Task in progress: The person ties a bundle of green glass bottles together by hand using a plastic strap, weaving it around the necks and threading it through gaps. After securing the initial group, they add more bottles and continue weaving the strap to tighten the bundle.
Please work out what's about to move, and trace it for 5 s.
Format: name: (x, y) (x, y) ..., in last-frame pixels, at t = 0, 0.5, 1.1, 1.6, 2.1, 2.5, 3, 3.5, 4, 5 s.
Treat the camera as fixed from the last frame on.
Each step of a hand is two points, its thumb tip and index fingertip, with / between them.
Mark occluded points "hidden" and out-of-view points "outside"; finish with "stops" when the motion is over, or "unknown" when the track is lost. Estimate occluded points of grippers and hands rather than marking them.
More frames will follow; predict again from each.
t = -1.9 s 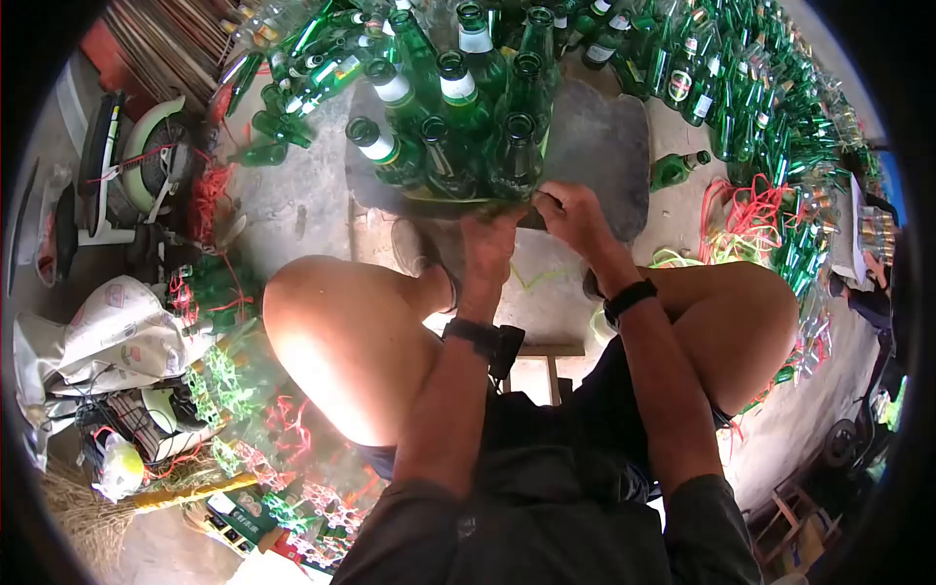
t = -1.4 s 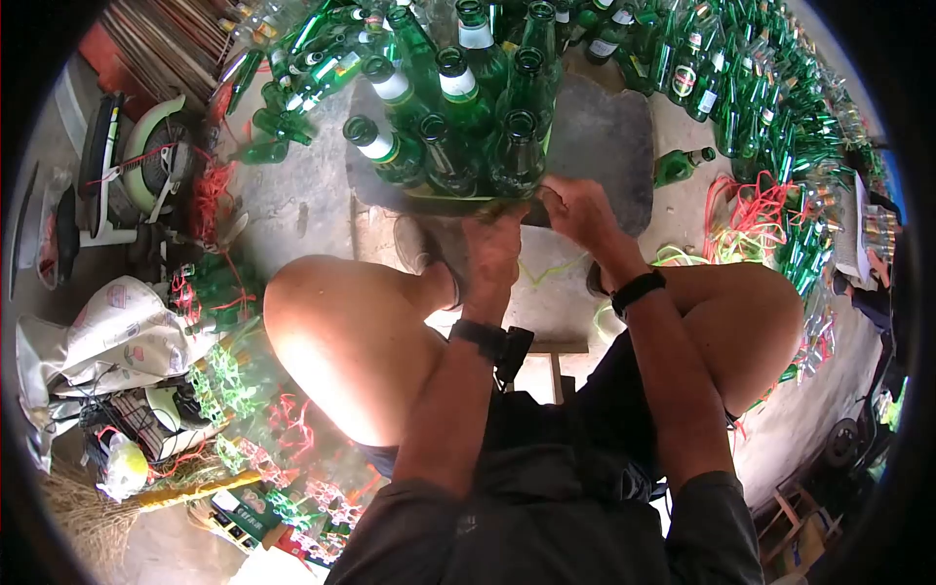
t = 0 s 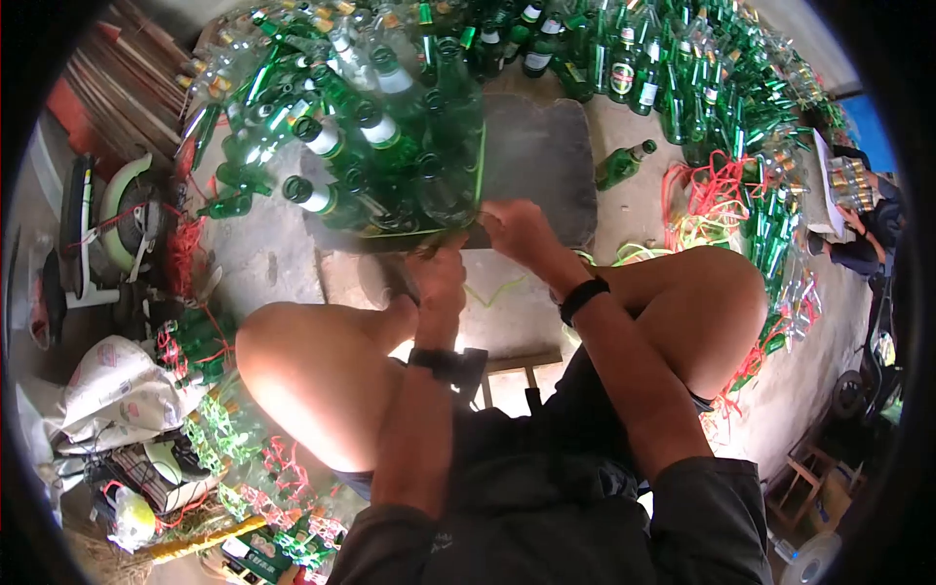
left hand: (454, 231)/(450, 231) (469, 235)/(475, 238) (477, 230)/(480, 247) (464, 232)/(466, 237) (469, 234)/(469, 240) (468, 233)/(469, 243) (465, 236)/(469, 244) (463, 242)/(470, 244) (470, 240)/(468, 228) (472, 237)/(471, 227)
right hand: (481, 214)/(484, 213) (483, 241)/(484, 240) (486, 226)/(491, 230) (475, 230)/(473, 234) stops

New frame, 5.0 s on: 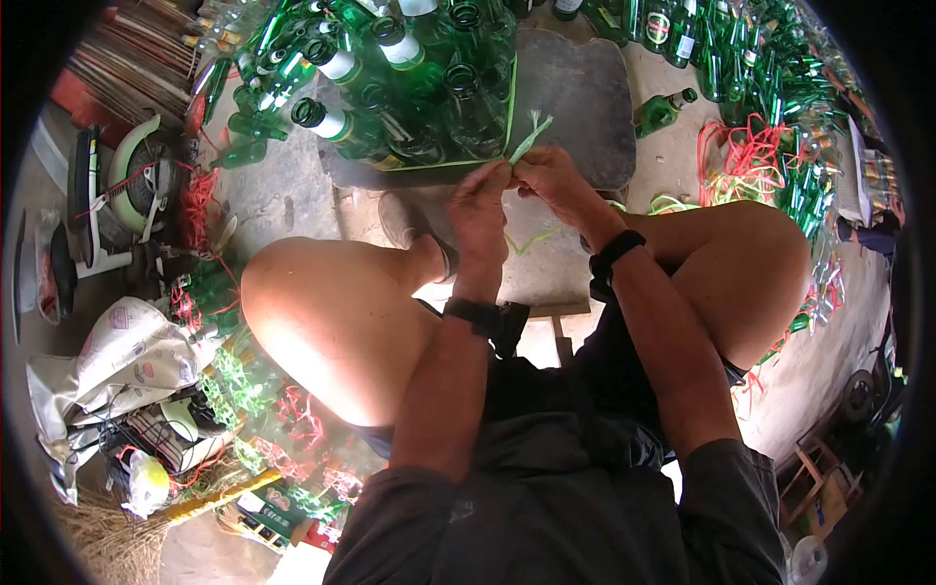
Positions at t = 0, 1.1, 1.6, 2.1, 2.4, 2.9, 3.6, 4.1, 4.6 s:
left hand: (503, 170)/(501, 161) (496, 169)/(503, 176) (496, 165)/(491, 172) (498, 163)/(503, 166) (502, 164)/(503, 171) (510, 170)/(495, 169) (510, 174)/(492, 168) (508, 174)/(485, 168) (494, 168)/(484, 176)

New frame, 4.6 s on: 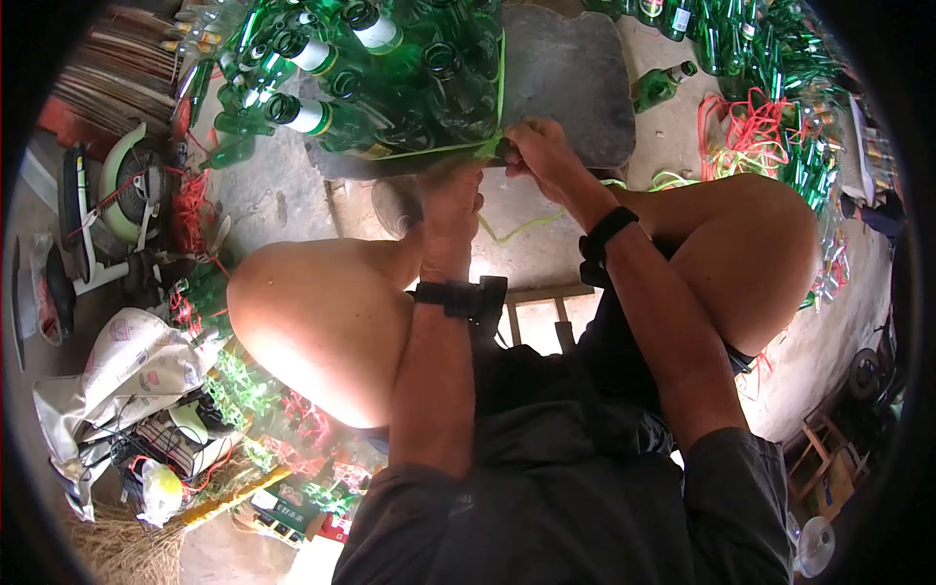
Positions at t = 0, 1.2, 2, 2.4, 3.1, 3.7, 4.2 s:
bundle of green glass bottles: (398, 70) (398, 70) (398, 70) (386, 53) (392, 63) stops
left hand: (486, 150)/(476, 159) (477, 150)/(483, 159) (391, 143)/(355, 124) (386, 99)/(350, 79) (397, 99)/(372, 85) (394, 119)/(370, 102) (396, 132)/(372, 110)
right hand: (506, 128)/(503, 139) (502, 124)/(495, 132) outside outside outside outside outside

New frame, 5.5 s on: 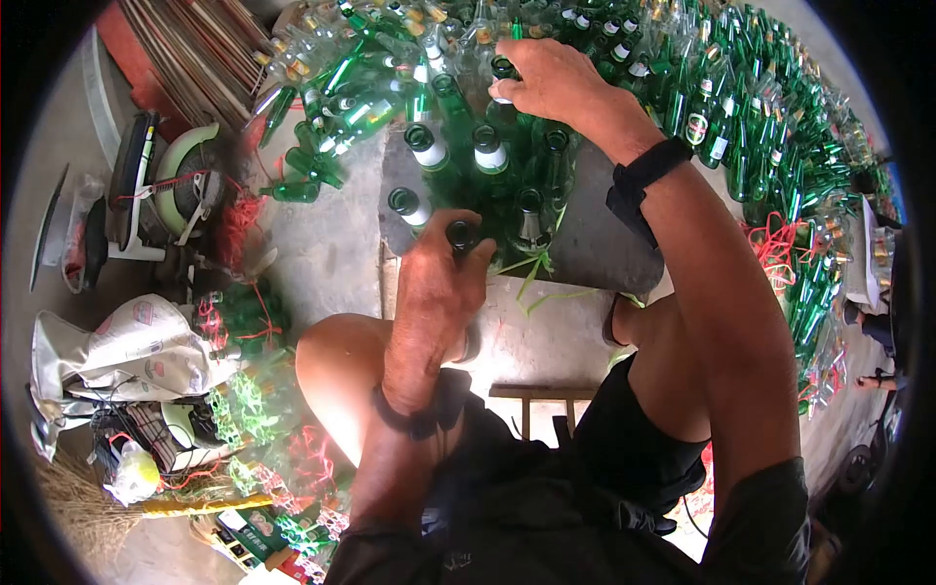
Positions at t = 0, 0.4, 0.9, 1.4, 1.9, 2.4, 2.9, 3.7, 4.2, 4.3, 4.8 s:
bundle of green glass bottles: (487, 171) (486, 171) (486, 171) (486, 170) (481, 180) (474, 184) (461, 182) (474, 199) (496, 209) (497, 209) (510, 177)
left hand: (484, 244)/(474, 221) (487, 248)/(470, 223) (488, 250)/(472, 226) (487, 250)/(469, 224) (482, 242)/(472, 220) (487, 248)/(472, 221) (488, 245)/(473, 218) (491, 232)/(450, 176) (486, 205)/(460, 143) (485, 201)/(465, 143) (480, 201)/(476, 140)
right hand: (498, 87)/(502, 49) (498, 85)/(502, 49) (503, 87)/(502, 50) (506, 83)/(504, 46) (479, 151)/(497, 120) (488, 159)/(491, 143) (470, 177)/(485, 160) (485, 180)/(488, 162) (502, 171)/(496, 158) (506, 161)/(500, 153) (706, 75)/(722, 93)

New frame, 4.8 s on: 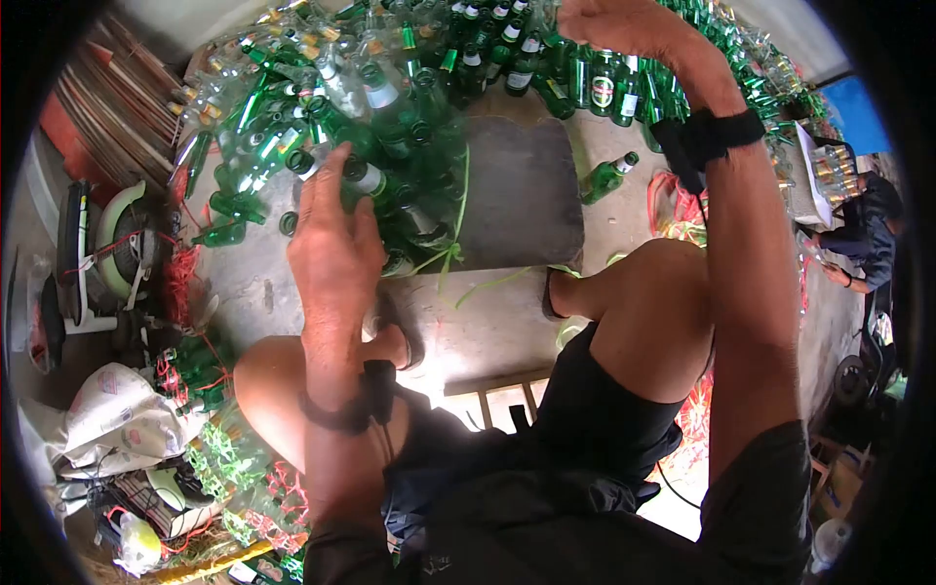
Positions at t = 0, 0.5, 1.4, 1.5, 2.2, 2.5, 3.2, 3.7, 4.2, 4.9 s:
bundle of green glass bottles: (389, 178) (390, 178) (386, 166) (387, 165) (383, 178) (389, 179) (381, 207) (377, 216) (392, 176) (388, 182)
green bottle with gold-trimmed neck label: (604, 178) (604, 178) (628, 98) (628, 43) (234, 79) (309, 91) hidden hidden (349, 130) (365, 142)
left hand: (362, 207)/(345, 151) (361, 205)/(350, 148) (353, 200)/(339, 152) (352, 200)/(338, 151) (356, 207)/(339, 157) (356, 207)/(339, 157) (354, 204)/(340, 161) (352, 195)/(339, 158) stops
right hand: (573, 27)/(595, 41) (624, 155)/(629, 128) (684, 74)/(696, 81) (711, 28)/(716, 45) outside outside (315, 68)/(333, 56) (318, 83)/(322, 74) (333, 80)/(349, 65) (343, 101)/(355, 81)

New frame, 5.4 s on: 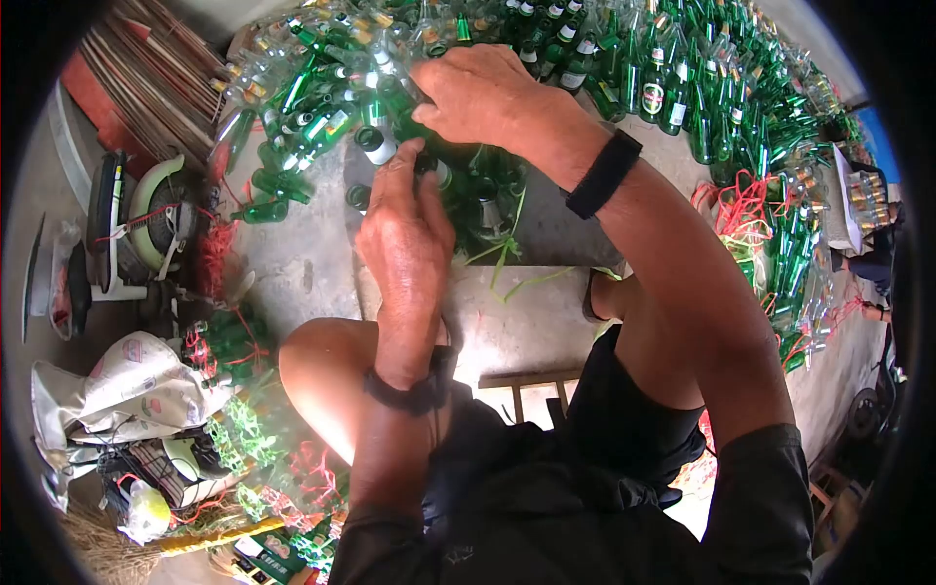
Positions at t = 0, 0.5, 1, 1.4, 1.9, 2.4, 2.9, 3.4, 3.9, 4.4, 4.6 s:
green bottle with gold-trimmed neck label: (446, 146) hidden hidden hidden (446, 127) stops
right hand: (423, 103)/(435, 81) (421, 112)/(446, 92) (426, 118)/(447, 97) (424, 121)/(443, 97) (424, 92)/(443, 80) (651, 5)/(688, 7) (548, 366)/(556, 339) (480, 292)/(497, 280) (520, 269)/(520, 272) (537, 235)/(549, 242) (525, 221)/(545, 225)

